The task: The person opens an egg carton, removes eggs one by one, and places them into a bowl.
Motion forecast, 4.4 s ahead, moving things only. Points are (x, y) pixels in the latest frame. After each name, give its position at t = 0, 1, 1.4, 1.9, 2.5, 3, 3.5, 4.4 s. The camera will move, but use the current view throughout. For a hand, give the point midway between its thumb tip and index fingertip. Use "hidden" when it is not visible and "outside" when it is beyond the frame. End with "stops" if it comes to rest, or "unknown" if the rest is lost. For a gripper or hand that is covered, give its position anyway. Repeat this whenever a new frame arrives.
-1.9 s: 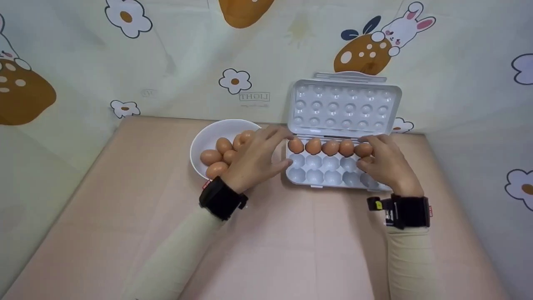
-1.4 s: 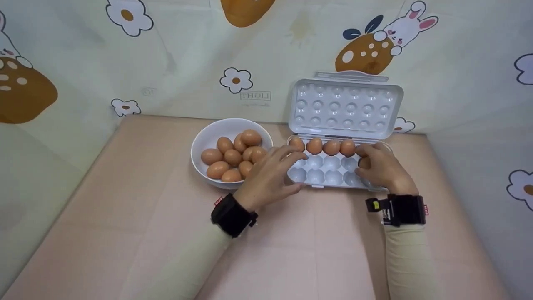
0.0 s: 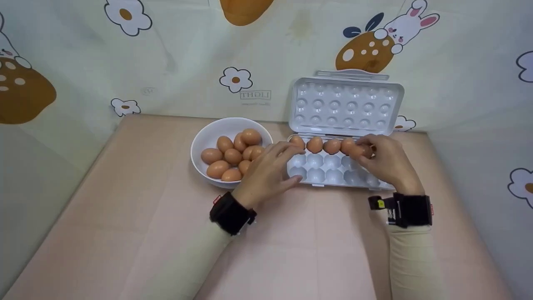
brown egg: (357, 152) (304, 155) (299, 158) (292, 156) (264, 134) (239, 122) (234, 129) hidden
left hand: (299, 166) (298, 159) (299, 161) (294, 158) (265, 137) (241, 127) (231, 132) (229, 127)
right hand: (351, 154) (301, 156) (296, 159) (300, 156) (320, 144) (330, 139) stops

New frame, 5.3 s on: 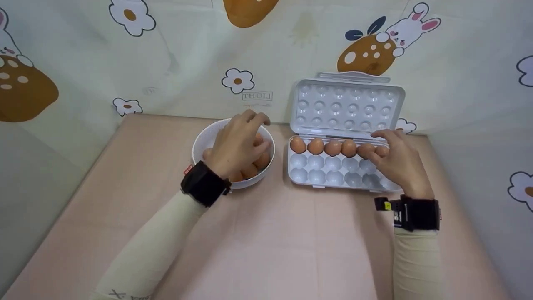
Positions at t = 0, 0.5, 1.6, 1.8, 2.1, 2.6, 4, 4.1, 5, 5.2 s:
brown egg: hidden hidden (383, 165) (385, 164) (385, 164) (380, 154) (303, 162) (303, 162) (239, 132) (230, 133)
left hand: (265, 135) (289, 154) (298, 172) (297, 172) (297, 172) (295, 165) (301, 165) (301, 164) (240, 135) (229, 137)
right hand: (367, 147) (376, 159) (379, 169) (379, 168) (378, 167) (375, 155) (299, 163) (299, 163) (331, 146) (337, 144)

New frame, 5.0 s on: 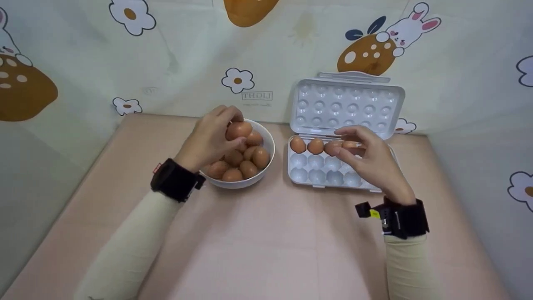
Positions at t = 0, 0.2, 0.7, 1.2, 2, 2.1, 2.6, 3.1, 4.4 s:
brown egg: (239, 131) (229, 132) (217, 142) (216, 141) (214, 140) stops
left hand: (240, 135) (229, 137) (216, 143) (216, 142) (241, 144) (249, 147) (271, 160) (278, 170) (277, 163)
right hand: (330, 146) (337, 143) (340, 142) (340, 143) (322, 145) (319, 144) (296, 145) (293, 150) (294, 144)

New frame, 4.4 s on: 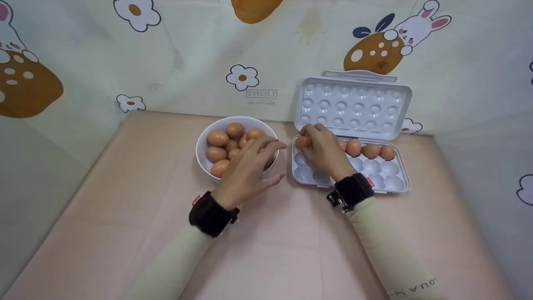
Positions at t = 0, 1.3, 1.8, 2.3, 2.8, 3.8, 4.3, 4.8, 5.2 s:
brown egg: (303, 142) (292, 163) (283, 159) (248, 148) (240, 158) stops
left hand: (281, 162) (289, 167) (281, 162) (247, 152) (244, 158) (244, 155) (268, 161) (288, 173) (294, 179)
right hand: (298, 143) (291, 164) (294, 163) (320, 151) (333, 147) (333, 146) (329, 142) (317, 147) (314, 150)

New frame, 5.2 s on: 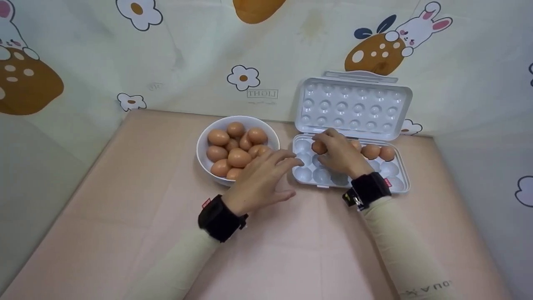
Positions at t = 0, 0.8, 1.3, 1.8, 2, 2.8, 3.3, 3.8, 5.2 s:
brown egg: (319, 147) (318, 146) (317, 143) (308, 150) (304, 156) (288, 159) (259, 131) (246, 137) hidden
left hand: (295, 179) (294, 181) (290, 167) (289, 161) (290, 162) (287, 161) (259, 137) (246, 140) (253, 143)
right hand: (314, 150) (314, 152) (312, 145) (303, 153) (299, 157) (297, 160) (323, 146) (331, 141) (348, 138)

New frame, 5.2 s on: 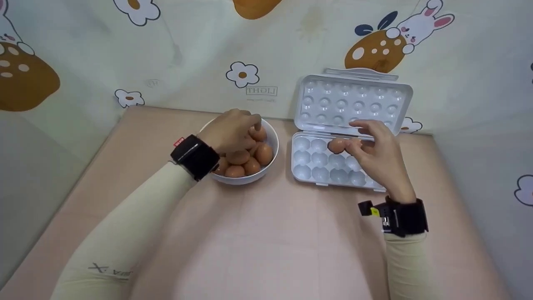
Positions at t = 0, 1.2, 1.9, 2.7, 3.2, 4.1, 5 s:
brown egg: (336, 146) (336, 146) (335, 146) (334, 146) (328, 145) (305, 161) (250, 135)
left hand: (252, 141) (300, 167) (301, 172) (301, 170) (300, 163) (304, 164) (250, 137)
right hand: (347, 136) (337, 146) (330, 153) (331, 151) (324, 147) (303, 163) (322, 151)

